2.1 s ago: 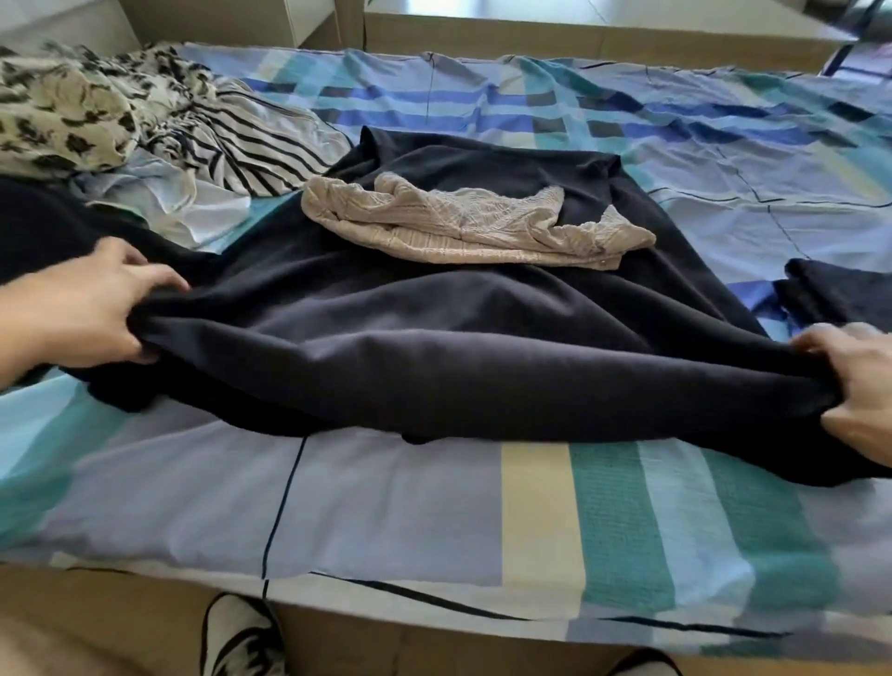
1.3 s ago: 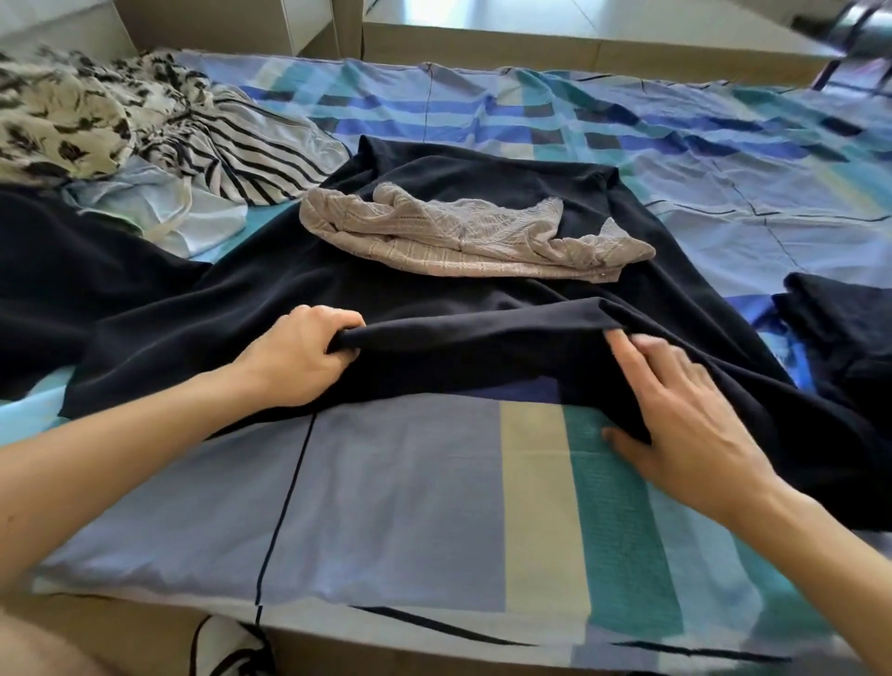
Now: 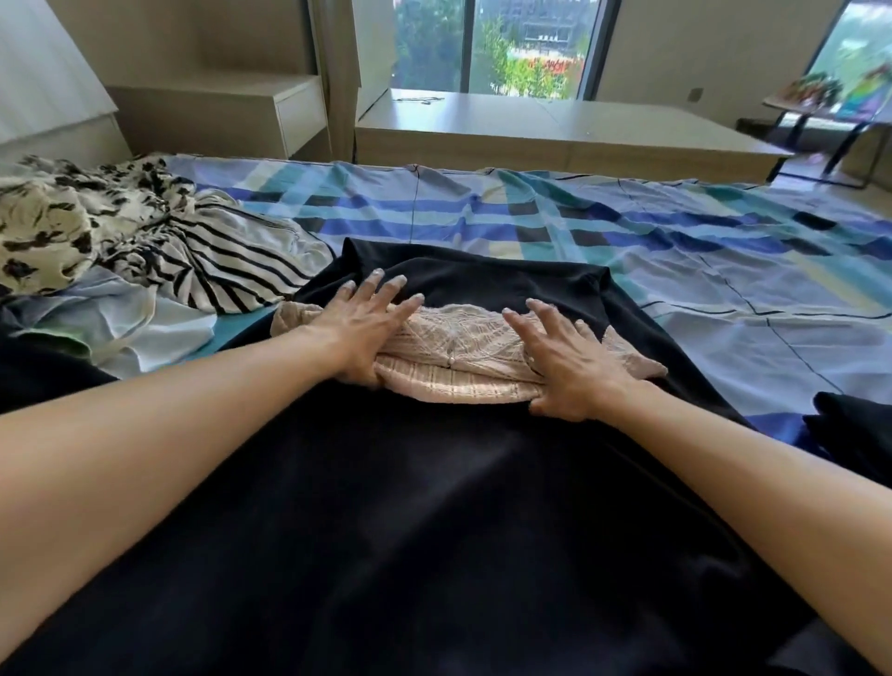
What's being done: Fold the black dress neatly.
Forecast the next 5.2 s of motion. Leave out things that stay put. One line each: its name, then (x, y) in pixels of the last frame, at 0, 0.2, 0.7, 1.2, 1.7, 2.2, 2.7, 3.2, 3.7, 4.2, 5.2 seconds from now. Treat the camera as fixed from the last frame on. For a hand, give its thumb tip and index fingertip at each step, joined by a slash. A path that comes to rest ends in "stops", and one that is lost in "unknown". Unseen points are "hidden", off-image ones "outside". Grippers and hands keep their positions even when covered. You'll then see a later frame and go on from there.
black dress with beige lace panel: (453, 446) (451, 426) (442, 522) (461, 500) (446, 472) (454, 462) (468, 459) (452, 443) (443, 560) (467, 578) (468, 574)
left hand: (380, 383)/(417, 289) (388, 343)/(429, 304) (341, 449)/(385, 447) outside/(368, 578) (387, 408)/(364, 398) (340, 285)/(319, 295) (360, 308)/(349, 256) (307, 265)/(297, 265) (85, 630)/(135, 590) (332, 460)/(331, 415) outside/(658, 599)
right hand: (528, 407)/(509, 304) (534, 361)/(496, 319) (573, 480)/(533, 455) outside/(523, 631) (544, 468)/(540, 410) (563, 367)/(578, 339) (581, 342)/(601, 296) (650, 309)/(657, 298) outside/(769, 672) (641, 488)/(628, 444) (755, 514)/(778, 505)

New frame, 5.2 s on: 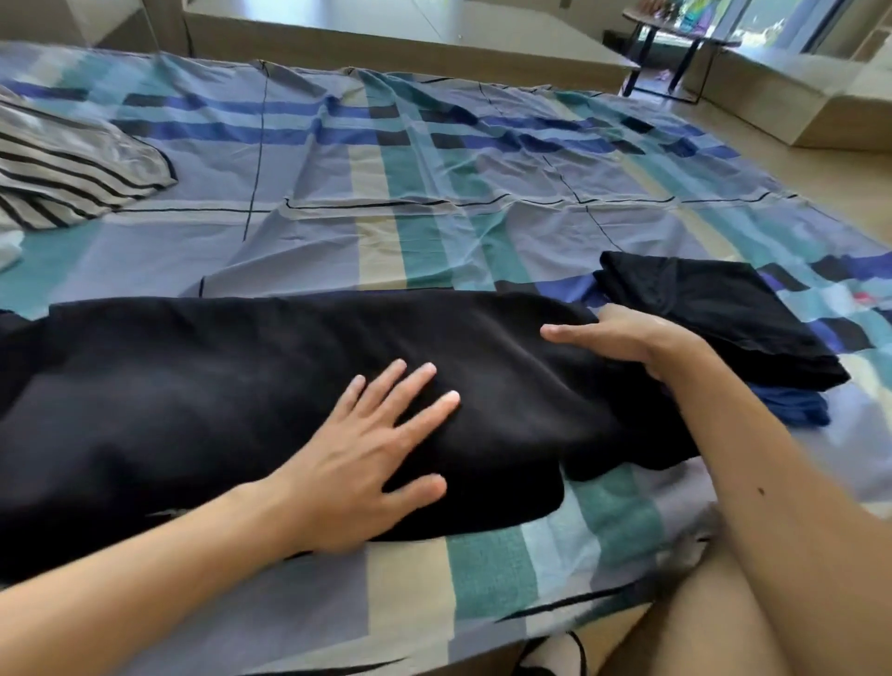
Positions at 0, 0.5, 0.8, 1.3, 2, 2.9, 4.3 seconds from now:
black dress with beige lace panel: (321, 411) (299, 411) (254, 411) (154, 419) (116, 401) (307, 400) (355, 411)
left hand: (444, 482)/(459, 393) (463, 465)/(476, 450) (426, 373)/(422, 320) (353, 298)/(359, 310) outside/(4, 323) (160, 340)/(163, 332) (333, 405)/(299, 344)
right hand: (539, 334)/(567, 334) (520, 378)/(513, 339) (487, 372)/(481, 312) (377, 216)/(285, 261) (354, 352)/(351, 341) (394, 357)/(405, 288) (453, 371)/(451, 354)

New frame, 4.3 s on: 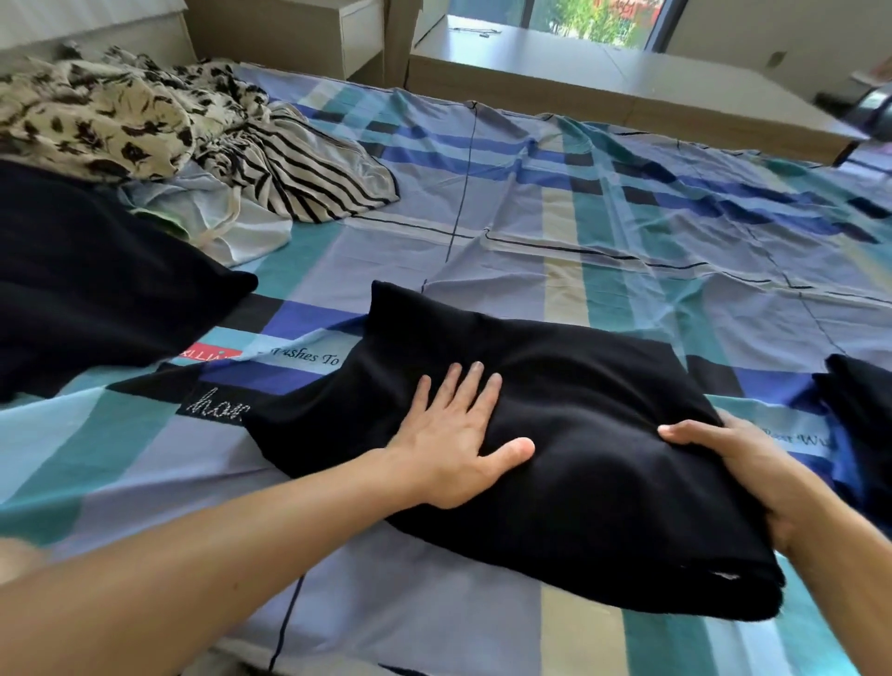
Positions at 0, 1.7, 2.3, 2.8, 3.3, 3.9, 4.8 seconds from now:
black dress with beige lace panel: (544, 453) (433, 422) (463, 425) (582, 446) outside outside outside
left hand: (525, 440)/(494, 370) (480, 422)/(445, 328) (437, 380)/(439, 405) (550, 443)/(538, 442) outside outside outside
right hand: (661, 446)/(646, 424) (463, 397)/(486, 351) (519, 424)/(521, 388) (684, 418)/(641, 431) outside outside outside

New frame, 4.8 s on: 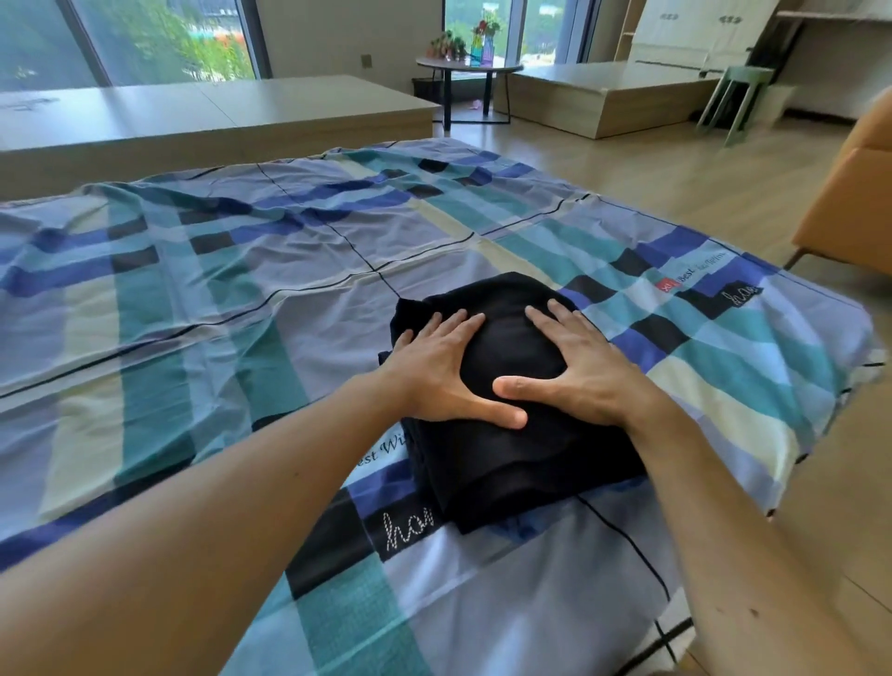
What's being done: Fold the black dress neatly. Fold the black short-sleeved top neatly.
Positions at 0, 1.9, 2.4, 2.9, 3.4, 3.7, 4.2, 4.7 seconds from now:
black dress with beige lace panel: (509, 397) hidden hidden hidden hidden (356, 473) stops

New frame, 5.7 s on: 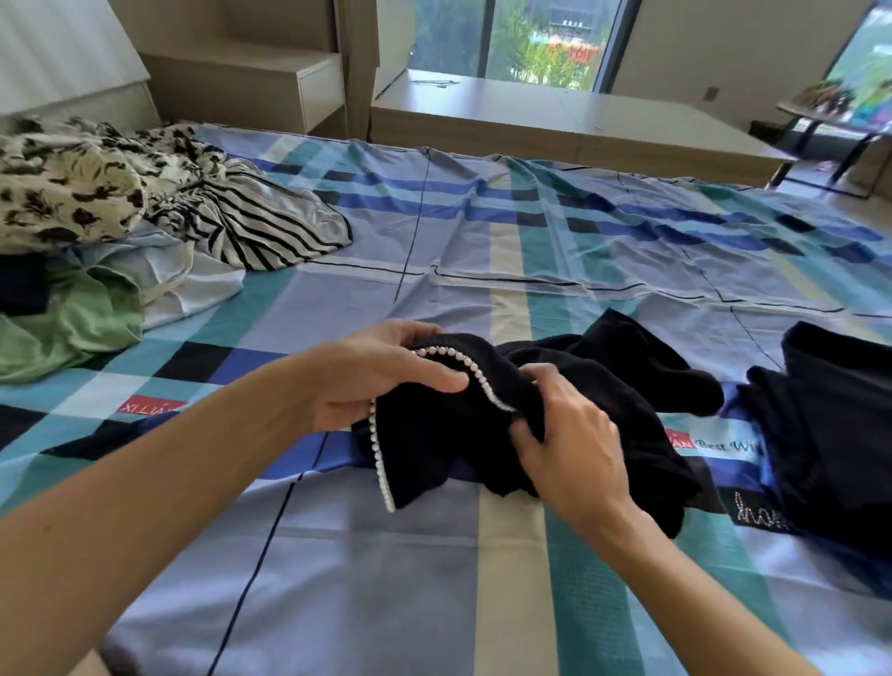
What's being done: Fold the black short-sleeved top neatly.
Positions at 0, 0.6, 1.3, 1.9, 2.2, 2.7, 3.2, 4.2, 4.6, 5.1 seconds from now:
black short-sleeved top with pearl-trimmed collar: (537, 411) (538, 416) (541, 241) (503, 68) (555, 49) (491, 3) (586, 80) (469, 397) (463, 350) (462, 354)
left hand: (463, 390)/(476, 366) (401, 430)/(411, 426) outside outside outside unknown
right hand: (514, 418)/(517, 373) (683, 398)/(661, 364) outside outside outside unknown

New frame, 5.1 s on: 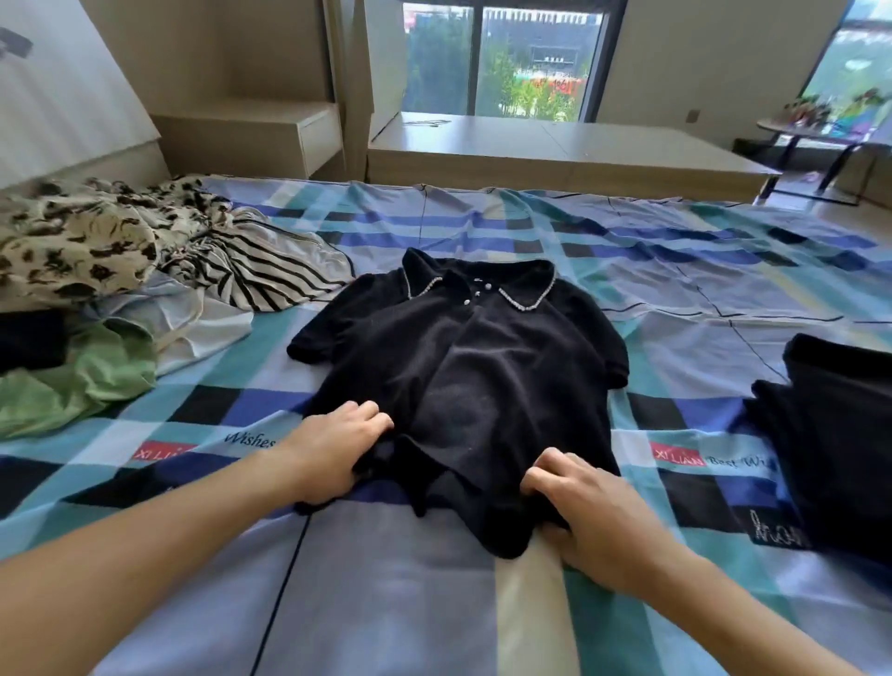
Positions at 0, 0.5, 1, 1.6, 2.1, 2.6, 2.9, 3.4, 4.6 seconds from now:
black short-sleeved top with pearl-trimmed collar: (467, 383) (460, 374) (465, 465) (460, 449) (449, 439) (456, 438) (457, 447) (462, 439) (449, 452)
left hand: (372, 466)/(393, 426) (260, 425)/(295, 437) (324, 585)/(294, 552) (506, 519)/(509, 453) (506, 529)/(514, 449) (503, 524)/(512, 450) (504, 521)/(511, 449) (504, 524)/(509, 452) (309, 323)/(306, 346)
right hand: (533, 532)/(516, 489) (698, 483)/(683, 474) (651, 622)/(644, 602) (629, 373)/(622, 370) (710, 310)/(718, 316) (688, 314)/(680, 325) (663, 382)/(699, 355) (631, 334)/(647, 261) (506, 443)/(511, 396)

